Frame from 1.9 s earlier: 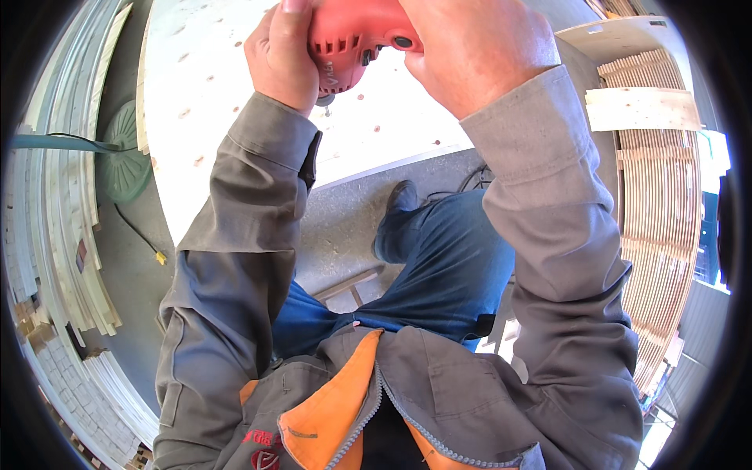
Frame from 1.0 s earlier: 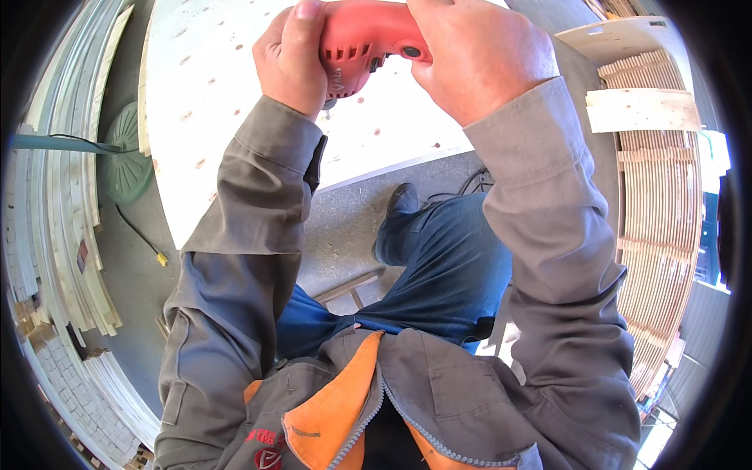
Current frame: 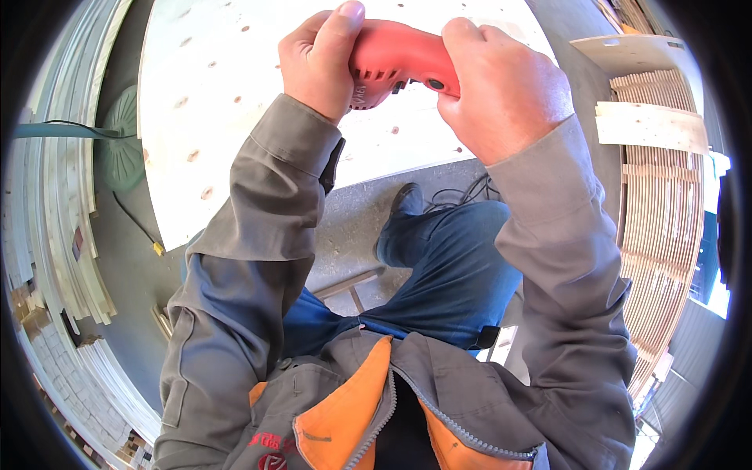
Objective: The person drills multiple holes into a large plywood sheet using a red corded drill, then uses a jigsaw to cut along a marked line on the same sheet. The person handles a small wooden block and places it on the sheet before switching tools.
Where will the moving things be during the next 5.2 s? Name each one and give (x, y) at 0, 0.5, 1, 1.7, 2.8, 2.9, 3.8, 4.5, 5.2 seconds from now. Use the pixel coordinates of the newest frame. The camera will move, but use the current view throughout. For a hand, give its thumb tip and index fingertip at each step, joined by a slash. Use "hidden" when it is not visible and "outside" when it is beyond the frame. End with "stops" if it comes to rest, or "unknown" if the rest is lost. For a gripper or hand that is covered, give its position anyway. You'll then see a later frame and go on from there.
red corded drill: (394, 56) (390, 54) (402, 81) (420, 82) (420, 92) (420, 86) (442, 85) (441, 89) (476, 151)
left hand: (340, 10)/(372, 30) (335, 7)/(361, 26) (366, 41)/(374, 49) (390, 36)/(400, 52) outside/(371, 26) outside/(367, 25) outside/(374, 24) (326, 1)/(376, 30) (443, 67)/(442, 86)
right hand: (453, 81)/(461, 53) (446, 76)/(452, 48) (454, 93)/(456, 83) (483, 136)/(490, 88) (525, 189)/(568, 92) (524, 184)/(565, 88) (537, 174)/(559, 83) (523, 169)/(551, 100) (508, 253)/(495, 169)

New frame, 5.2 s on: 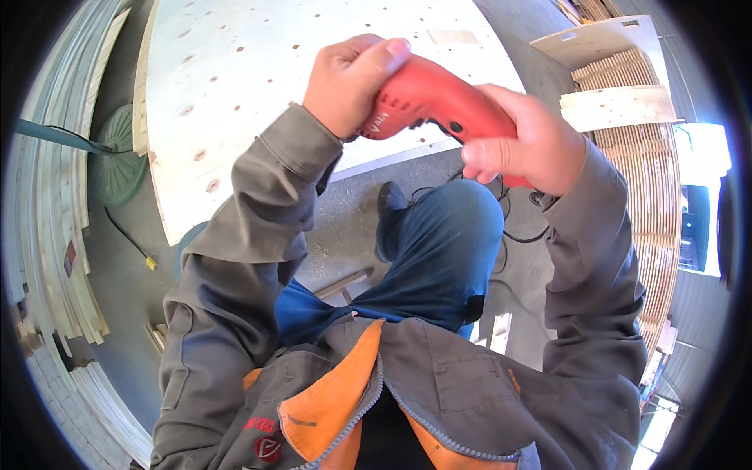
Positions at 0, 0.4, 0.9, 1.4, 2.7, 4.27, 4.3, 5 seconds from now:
red corded drill: (432, 99) (422, 106) (443, 124) (424, 109) outside (410, 81) (405, 81) (323, 58)
left hand: (403, 46)/(405, 65) (389, 37)/(402, 63) (406, 54)/(416, 80) (378, 47)/(391, 73) (336, 78)/(360, 84) outside/(390, 41) outside/(382, 40) outside/(284, 15)
right hand: (466, 151)/(450, 115) (464, 108)/(434, 126) (469, 142)/(444, 142) (445, 128)/(425, 125) (411, 135)/(399, 127) (456, 131)/(424, 104) (448, 133)/(418, 106) (375, 123)/(360, 71)

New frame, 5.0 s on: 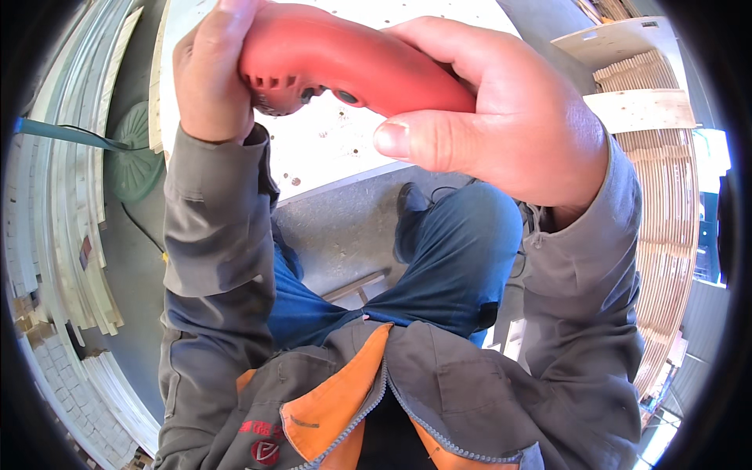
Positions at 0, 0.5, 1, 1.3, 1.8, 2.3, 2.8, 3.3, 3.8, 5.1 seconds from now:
red corded drill: (335, 61) (353, 87) (399, 98) (438, 81) (542, 72) (534, 86) (532, 73) (534, 82) stops
small wooden block: (476, 34) (476, 34) (476, 34) (476, 34) (476, 34) (476, 34) (476, 34) (482, 34) (441, 25) (238, 198)
left hand: (217, 2)/(291, 16) (288, 30)/(314, 44) (371, 58)/(364, 56) (356, 20)/(354, 14) (330, 49)/(327, 49) (333, 59)/(322, 51) (313, 57)/(306, 45) (250, 78)/(245, 67) (253, 84)/(244, 72) (156, 95)/(154, 89)
right hand: (389, 138)/(373, 77) (404, 146)/(397, 89) (428, 143)/(449, 114) (479, 125)/(491, 109) (557, 97)/(542, 101) (546, 104)/(536, 108) (505, 73)/(517, 71) (458, 37)/(474, 31) (436, 52)/(436, 43) (267, 196)/(265, 185)

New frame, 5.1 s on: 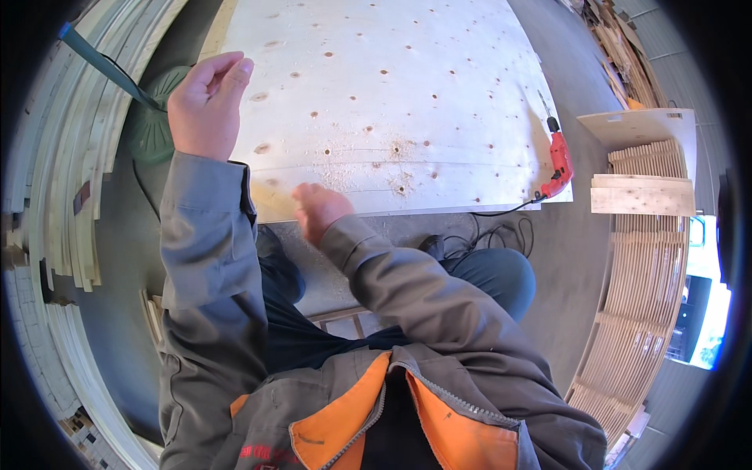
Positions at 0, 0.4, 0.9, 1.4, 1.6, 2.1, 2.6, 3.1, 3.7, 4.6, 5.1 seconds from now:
small wooden block: (275, 200) (480, 131) (296, 148) (365, 155) (366, 169) (454, 156) (475, 134) stops
red and grey jigsaw: hidden hidden hidden hidden hidden hidden hidden hidden (431, 327) (447, 328) (457, 334)
left hand: (244, 63)/(240, 56) (249, 63)/(245, 56) (259, 66)/(254, 59) (282, 64)/(276, 56) (284, 68)/(276, 62) (281, 75)/(277, 65) (291, 76)/(283, 68) (291, 97)/(286, 77) (198, 131)/(187, 116) (194, 170)/(182, 158) (206, 172)/(196, 162)
right hand: (305, 206)/(306, 195) (475, 148)/(484, 144) (322, 160)/(329, 152) (381, 177)/(392, 169) (394, 188)/(404, 177) (461, 165)/(471, 164) (527, 165)/(542, 168) (507, 326)/(511, 333) (440, 340)/(444, 344) (421, 363)/(426, 368) (444, 355)/(448, 360)

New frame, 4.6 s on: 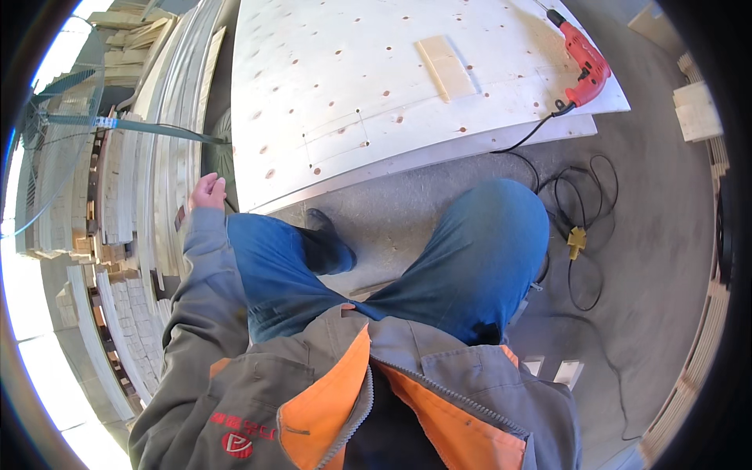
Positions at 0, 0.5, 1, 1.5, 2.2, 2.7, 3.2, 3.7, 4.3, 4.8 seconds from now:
red and grey jigsaw: (524, 303) (533, 310) (559, 301) (592, 274) (517, 41) (428, 159) (408, 162) (389, 171) (378, 173) (386, 181)
left hand: (221, 178)/(216, 173) (229, 178)/(225, 173) (234, 181)/(232, 176) (231, 187)/(231, 181) (225, 194)/(229, 187) (217, 205)/(220, 197) (209, 200)/(209, 190) (215, 200)/(215, 189) (223, 204)/(223, 192) (220, 208)/(221, 196)
right hand: (494, 345)/(502, 351) (518, 336)/(525, 343) (543, 292)/(549, 298) (602, 260)/(605, 263) outside/(551, 13) (407, 106)/(440, 123) (378, 125)/(408, 128) (362, 147)/(384, 148) (349, 156)/(373, 156) (372, 159)/(386, 157)

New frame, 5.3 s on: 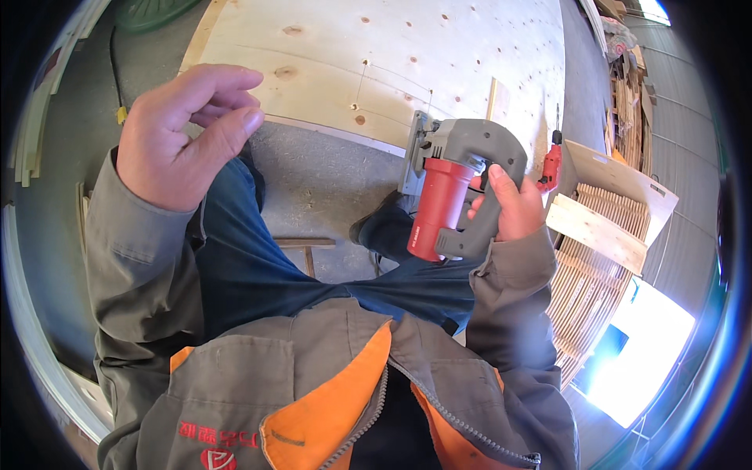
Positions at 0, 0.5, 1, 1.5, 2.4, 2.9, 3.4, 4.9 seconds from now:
left hand: (251, 113)/(255, 80) (284, 112)/(289, 71) (383, 186)/(405, 136) (391, 194)/(410, 139) (393, 194)/(412, 141) unknown
right hand: (494, 169)/(486, 176) (490, 183)/(465, 184) (497, 178)/(468, 176) (507, 171)/(473, 177) (512, 168)/(474, 180) (510, 163)/(475, 179) (509, 162)/(475, 178) (512, 153)/(479, 171)

